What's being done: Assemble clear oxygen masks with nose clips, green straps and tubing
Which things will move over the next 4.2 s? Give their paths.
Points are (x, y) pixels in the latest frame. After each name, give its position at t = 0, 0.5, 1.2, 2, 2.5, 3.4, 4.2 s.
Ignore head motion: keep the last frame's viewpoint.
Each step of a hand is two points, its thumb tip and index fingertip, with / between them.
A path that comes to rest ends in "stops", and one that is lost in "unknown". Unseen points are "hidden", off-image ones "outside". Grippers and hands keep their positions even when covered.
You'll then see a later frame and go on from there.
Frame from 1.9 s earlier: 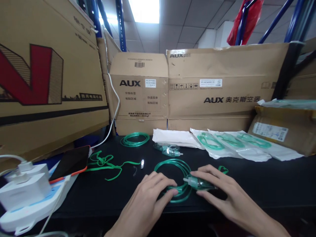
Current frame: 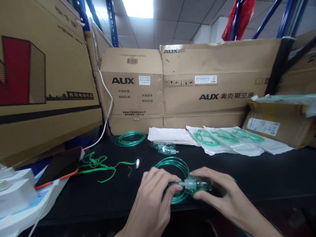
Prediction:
clear green oxygen mask with strap: (198, 185) (193, 185) (193, 187) (193, 185) (191, 184) (195, 187) (197, 188)
left hand: (173, 183)/(179, 189) (168, 185)/(176, 191) (168, 188)/(177, 189) (168, 188)/(172, 186) (168, 188)/(172, 187) (167, 188)/(176, 193) (174, 185)/(176, 193)
right hand: (191, 193)/(190, 180) (187, 192)/(184, 180) (185, 196)/(183, 182) (185, 192)/(182, 179) (186, 191)/(184, 179) (186, 196)/(188, 188) (188, 197)/(189, 188)

